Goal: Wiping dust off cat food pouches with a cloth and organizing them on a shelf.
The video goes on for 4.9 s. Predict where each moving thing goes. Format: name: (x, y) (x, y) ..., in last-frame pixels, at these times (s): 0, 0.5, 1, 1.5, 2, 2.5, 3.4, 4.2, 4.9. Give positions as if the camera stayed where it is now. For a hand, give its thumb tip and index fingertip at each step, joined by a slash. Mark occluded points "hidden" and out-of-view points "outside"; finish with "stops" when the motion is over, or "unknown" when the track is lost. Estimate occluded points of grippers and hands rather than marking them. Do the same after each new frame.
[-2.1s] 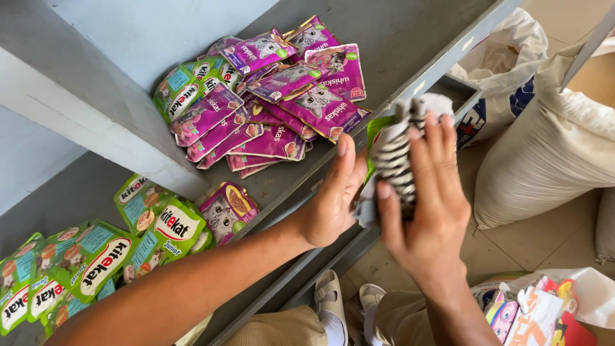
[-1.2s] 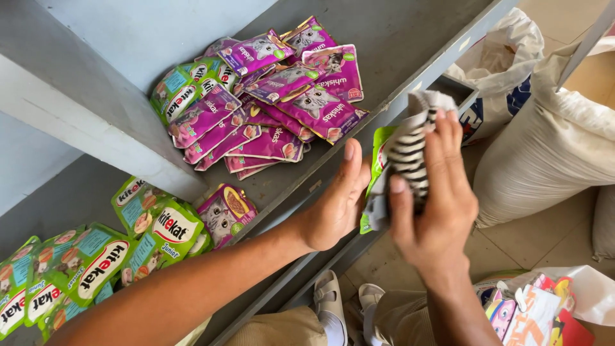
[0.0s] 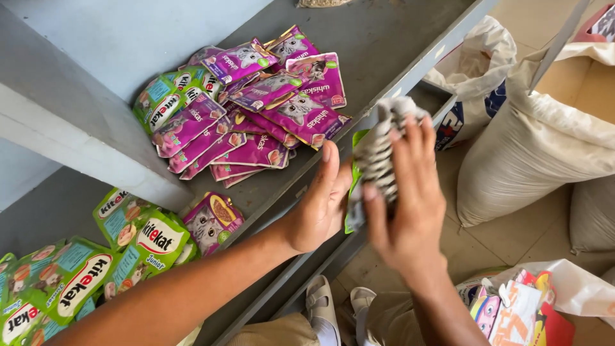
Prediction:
black-and-white striped cloth: (382, 159) (376, 170) (363, 189) (372, 195) (375, 185) (361, 200) (361, 194) (389, 162) (379, 178)
green Kitekat Junior pouch: (357, 175) (360, 156) (363, 136) (347, 137) (342, 138) (345, 136) (344, 136) (359, 163) (411, 127)
left hand: (321, 145)/(395, 147) (310, 151)/(373, 141) (310, 148)/(369, 148) (322, 127)/(361, 114) (311, 124)/(357, 100) (312, 126)/(358, 104) (312, 124)/(361, 105) (338, 139)/(377, 129) (325, 150)/(396, 150)
right hand: (365, 189)/(386, 140) (353, 202)/(366, 152) (337, 220)/(354, 167) (342, 227)/(369, 180) (347, 216)/(372, 170) (339, 228)/(359, 182) (343, 220)/(361, 175) (371, 189)/(383, 143) (357, 204)/(375, 156)

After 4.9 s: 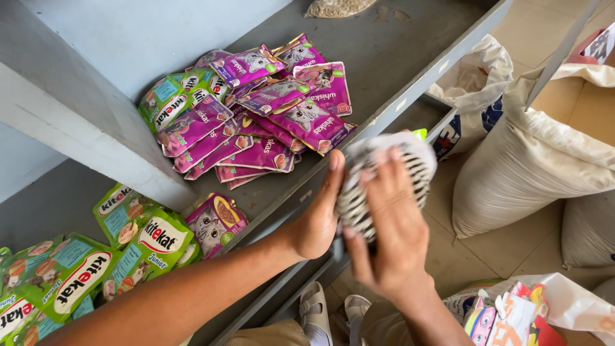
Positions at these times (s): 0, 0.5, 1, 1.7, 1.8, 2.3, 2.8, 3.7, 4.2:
black-and-white striped cloth: (382, 185) (403, 167) (384, 185) (396, 172) (388, 177) (394, 169) (372, 185) (380, 181) (370, 189)
green Kitekat Junior pouch: (415, 136) (367, 180) (421, 139) (359, 186) (356, 154) (358, 190) (406, 139) (351, 148) (365, 136)
left hand: (330, 155)/(399, 159) (330, 155)/(399, 151) (337, 151)/(405, 163) (332, 156)/(401, 157) (328, 153)/(397, 148) (331, 155)/(398, 155) (323, 153)/(392, 161) (322, 144)/(367, 139) (334, 141)/(381, 138)
right hand: (360, 210)/(380, 163) (377, 200)/(403, 149) (365, 215)/(380, 164) (367, 209)/(378, 159) (361, 213)/(378, 163) (372, 204)/(386, 154) (356, 215)/(371, 163) (357, 211)/(368, 166) (343, 231)/(343, 182)

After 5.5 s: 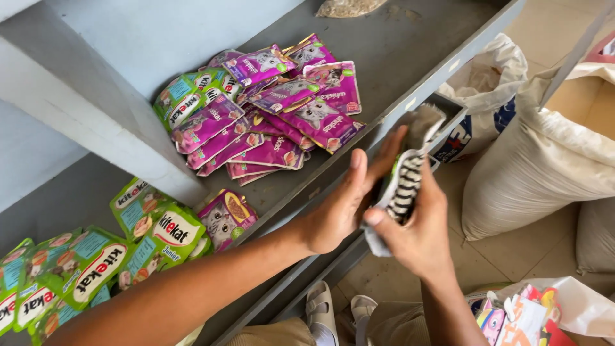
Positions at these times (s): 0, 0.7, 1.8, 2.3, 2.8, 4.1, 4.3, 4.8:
black-and-white striped cloth: (406, 181) (509, 170) (399, 174) (399, 166) (382, 187) (386, 188) (380, 201) (404, 171)
green Kitekat Junior pouch: (392, 175) (389, 163) (376, 150) (367, 146) (375, 135) (357, 137) (359, 134) (361, 139)
left hand: (357, 154)/(411, 138) (375, 162)/(400, 168) (339, 152)/(402, 147) (331, 149)/(393, 167) (330, 144)/(372, 137) (319, 136)/(350, 121) (320, 137)/(356, 125) (326, 134)/(366, 119)
right hand: (373, 198)/(396, 149) (560, 195)/(534, 150) (371, 197)/(402, 151) (366, 196)/(388, 148) (360, 209)/(379, 162) (361, 219)/(387, 175) (358, 229)/(378, 180) (382, 197)/(409, 154)

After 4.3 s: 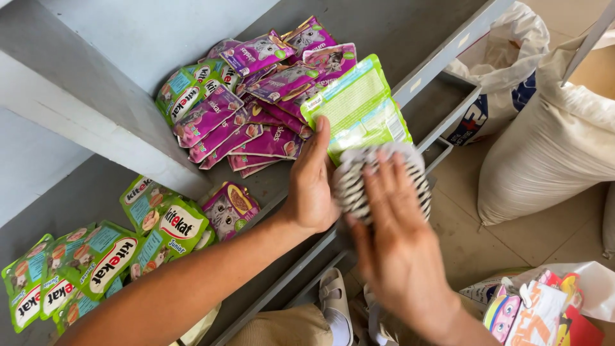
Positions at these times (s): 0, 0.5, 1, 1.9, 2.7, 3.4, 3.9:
black-and-white striped cloth: (381, 187) (406, 155) (391, 165) (397, 173) (512, 152) (394, 170) (427, 185)
green Kitekat Junior pouch: (358, 118) (359, 124) (395, 111) (384, 154) (384, 146) (359, 114) (368, 122)
left hand: (317, 123)/(355, 109) (322, 119)/(364, 101) (332, 133)/(395, 136) (339, 135)/(397, 117) (357, 132)/(393, 129) (319, 115)/(363, 104) (315, 110)/(371, 91)
right hand: (359, 217)/(378, 165) (383, 183)/(410, 136) (368, 193)/(380, 143) (367, 186)/(405, 126) (544, 176)/(524, 129) (367, 217)/(359, 171) (431, 161)/(421, 156)

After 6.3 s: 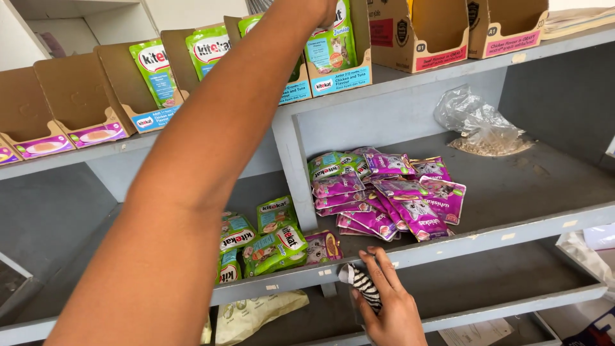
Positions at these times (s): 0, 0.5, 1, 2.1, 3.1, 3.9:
black-and-white striped cloth: (361, 285) (364, 284) (366, 289) (464, 310) (514, 283) (547, 296)
green Kitekat Junior pouch: (275, 250) (275, 250) (275, 250) (289, 251) (498, 256) (492, 297)
right hand: (356, 291)/(362, 249) (359, 289)/(367, 251) (361, 289)/(370, 253) (501, 306)/(482, 280) (487, 294)/(532, 269) (511, 302)/(549, 279)

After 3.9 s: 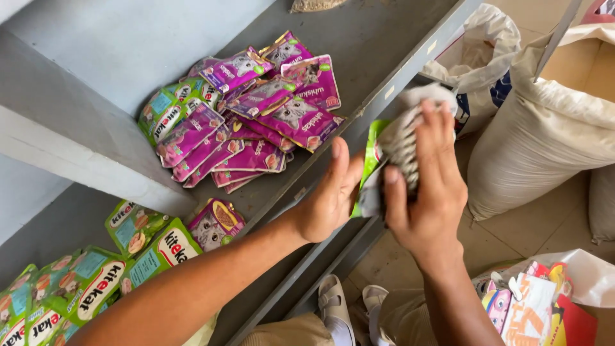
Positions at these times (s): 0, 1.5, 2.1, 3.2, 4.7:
black-and-white striped cloth: (406, 149) (386, 157) (391, 159) (376, 169) (369, 170)
green Kitekat Junior pouch: (371, 165) (359, 143) (354, 137) (385, 121) (355, 117)
left hand: (330, 139)/(400, 132) (313, 140)/(387, 136) (311, 139)/(378, 123) (318, 137)/(382, 130) (318, 125)/(360, 117)
right hand: (381, 175)/(401, 131) (361, 188)/(376, 140) (357, 197)/(371, 147) (354, 195)/(361, 148) (356, 196)/(358, 150)

